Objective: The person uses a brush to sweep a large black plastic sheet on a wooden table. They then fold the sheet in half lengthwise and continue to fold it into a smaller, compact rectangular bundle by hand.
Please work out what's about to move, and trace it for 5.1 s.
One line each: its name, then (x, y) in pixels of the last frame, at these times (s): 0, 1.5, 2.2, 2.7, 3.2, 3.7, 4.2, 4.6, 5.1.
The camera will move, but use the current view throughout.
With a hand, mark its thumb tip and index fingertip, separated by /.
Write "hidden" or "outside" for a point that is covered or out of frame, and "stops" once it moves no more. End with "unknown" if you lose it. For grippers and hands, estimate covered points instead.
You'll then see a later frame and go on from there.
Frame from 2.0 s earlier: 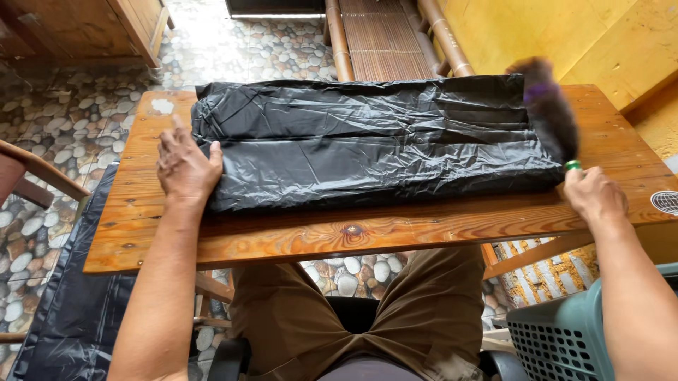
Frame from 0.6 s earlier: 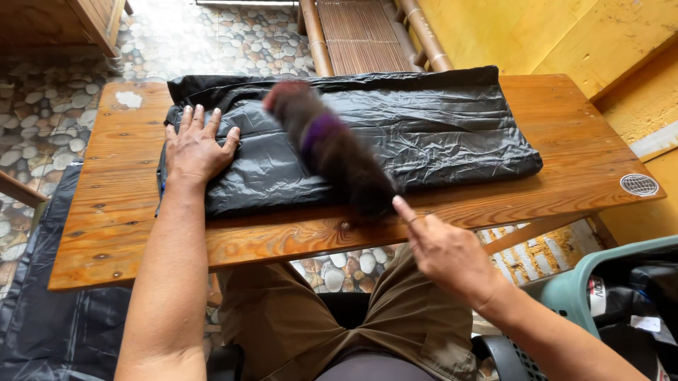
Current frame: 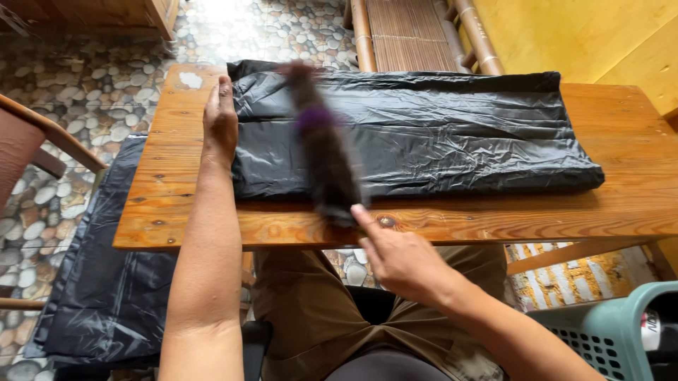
black plastic sheet: (408, 132) (408, 132) (408, 132) (408, 132) (408, 132) (406, 135) (409, 140) (402, 141) (400, 104)
feather duster with green handle: (328, 164) (441, 141) (340, 167) (644, 152) (640, 141) (631, 131) stops
left hand: (223, 76)/(229, 75) (268, 111)/(250, 99) (244, 87)/(238, 91) (262, 109)/(247, 100) (255, 107)/(226, 89) (253, 95)/(216, 108) (260, 83)/(250, 91) (247, 91)/(242, 95) (232, 58)/(231, 41)
right hand: (363, 242)/(355, 206) (473, 224)/(464, 191) (377, 243)/(365, 204) (616, 205)/(622, 188) (627, 194)/(650, 195) (573, 124)/(595, 124) (566, 123)/(573, 119) (560, 109)/(554, 120) (568, 90)/(570, 71)

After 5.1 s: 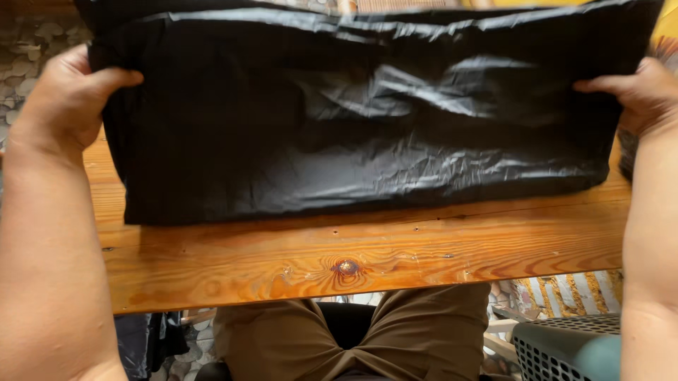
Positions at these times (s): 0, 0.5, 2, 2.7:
black plastic sheet: (366, 114) (369, 119) (367, 143) (368, 136)
left hand: (141, 76)/(136, 54) (127, 126)/(125, 119) (241, 233)/(255, 214) (293, 205)/(291, 158)
right hand: (575, 84)/(578, 59) (659, 88)/(620, 80) (490, 196)/(469, 173) (453, 172)/(442, 159)

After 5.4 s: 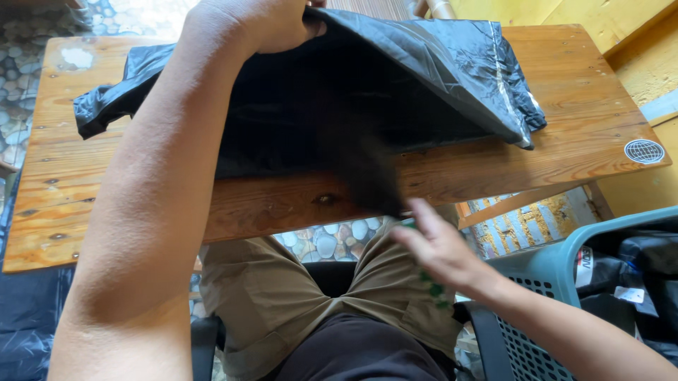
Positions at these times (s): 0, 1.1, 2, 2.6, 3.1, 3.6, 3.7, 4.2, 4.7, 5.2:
black plastic sheet: (350, 90) (352, 91) (338, 95) (347, 88) (346, 88) (341, 93) (343, 91) (351, 85) (345, 91) (332, 105)
feather duster with green handle: (366, 169) (307, 176) (446, 158) (363, 171) (304, 163) (423, 163) (386, 167) (345, 170) (330, 185) (646, 144)
left hand: (319, 29)/(318, 22) (328, 55)/(320, 52) (322, 64)/(311, 58) (324, 64)/(312, 57) (325, 66)/(319, 57) (328, 72)/(318, 63) (327, 73)/(318, 63) (328, 76)/(317, 64) (328, 98)/(318, 92) (343, 177)/(324, 128)
right hand: (397, 228)/(403, 204) (336, 252)/(331, 200) (448, 215)/(463, 188) (412, 232)/(412, 189) (315, 250)/(303, 210) (429, 224)/(437, 184) (430, 227)/(427, 181) (367, 255)/(366, 208) (381, 249)/(372, 205) (594, 189)/(600, 206)

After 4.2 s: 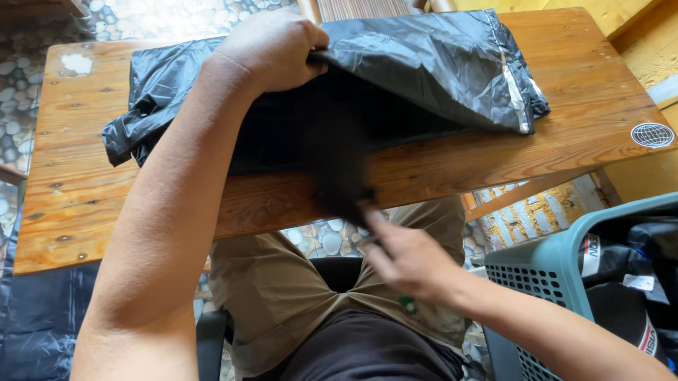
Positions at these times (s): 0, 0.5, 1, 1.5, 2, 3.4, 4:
black plastic sheet: (344, 79) (339, 85) (327, 100) (327, 100) (327, 100) (308, 106) (297, 103)
feather duster with green handle: (339, 164) (325, 181) (650, 127) (341, 121) (273, 144) hidden hidden
left hand: (321, 71)/(310, 59) (322, 94)/(312, 88) (340, 172)/(320, 124) (192, 148)/(143, 122) (85, 151)/(100, 146) (119, 147)/(124, 152) (136, 170)/(128, 184)
right hand: (366, 249)/(365, 202) (380, 242)/(370, 199) (597, 176)/(604, 193) (347, 212)/(350, 176) (294, 235)/(290, 195) (429, 75)/(421, 51) (121, 85)/(102, 87)

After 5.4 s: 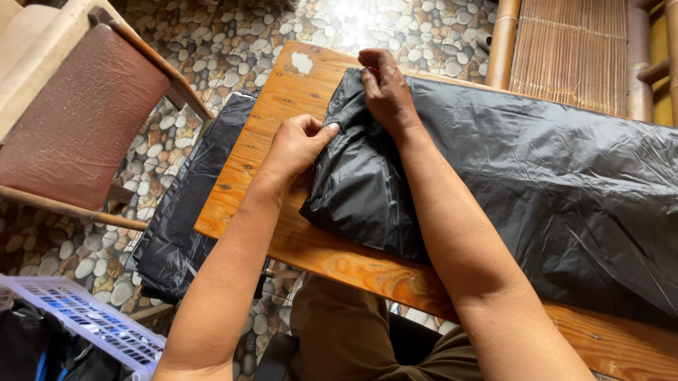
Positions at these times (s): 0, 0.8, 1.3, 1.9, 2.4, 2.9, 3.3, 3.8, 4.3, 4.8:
black plastic sheet: (519, 185) (513, 187) (508, 183) (508, 183) (505, 183) (504, 180) (503, 180) stops
left hand: (338, 125)/(328, 137) (313, 171)/(302, 197) (309, 190)/(306, 204) (313, 220)/(303, 218) (305, 212)/(306, 218) (308, 213)/(299, 218) (305, 200)/(292, 220) (309, 190)/(302, 209) (302, 201)/(299, 202) (309, 203)/(303, 211)
right hand: (367, 71)/(361, 56) (364, 70)/(362, 58) (363, 69)/(362, 57) (362, 70)/(363, 58) (362, 70)/(362, 59) (362, 71)/(362, 59) (359, 74)/(360, 62) (355, 74)/(357, 64) (345, 87)/(337, 77) (346, 91)/(340, 79)

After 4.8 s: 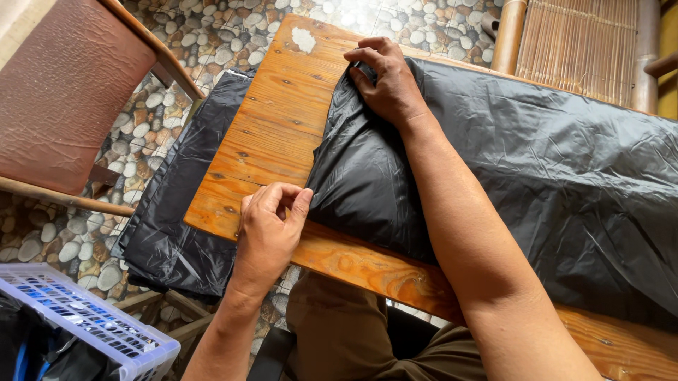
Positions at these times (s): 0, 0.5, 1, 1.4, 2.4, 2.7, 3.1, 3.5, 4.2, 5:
black plastic sheet: (517, 175) (517, 177) (519, 175) (518, 174) (551, 198) (551, 198) (551, 198) (562, 194) (576, 217) (559, 216)
left hand: (311, 196)/(304, 204) (319, 145)/(306, 164) (330, 123)/(321, 138) (336, 128)/(318, 136) (400, 138)/(371, 101) (420, 119)/(389, 79) (402, 112)/(379, 79) (366, 93)/(329, 74) (368, 132)/(330, 128) (348, 105)/(342, 114)

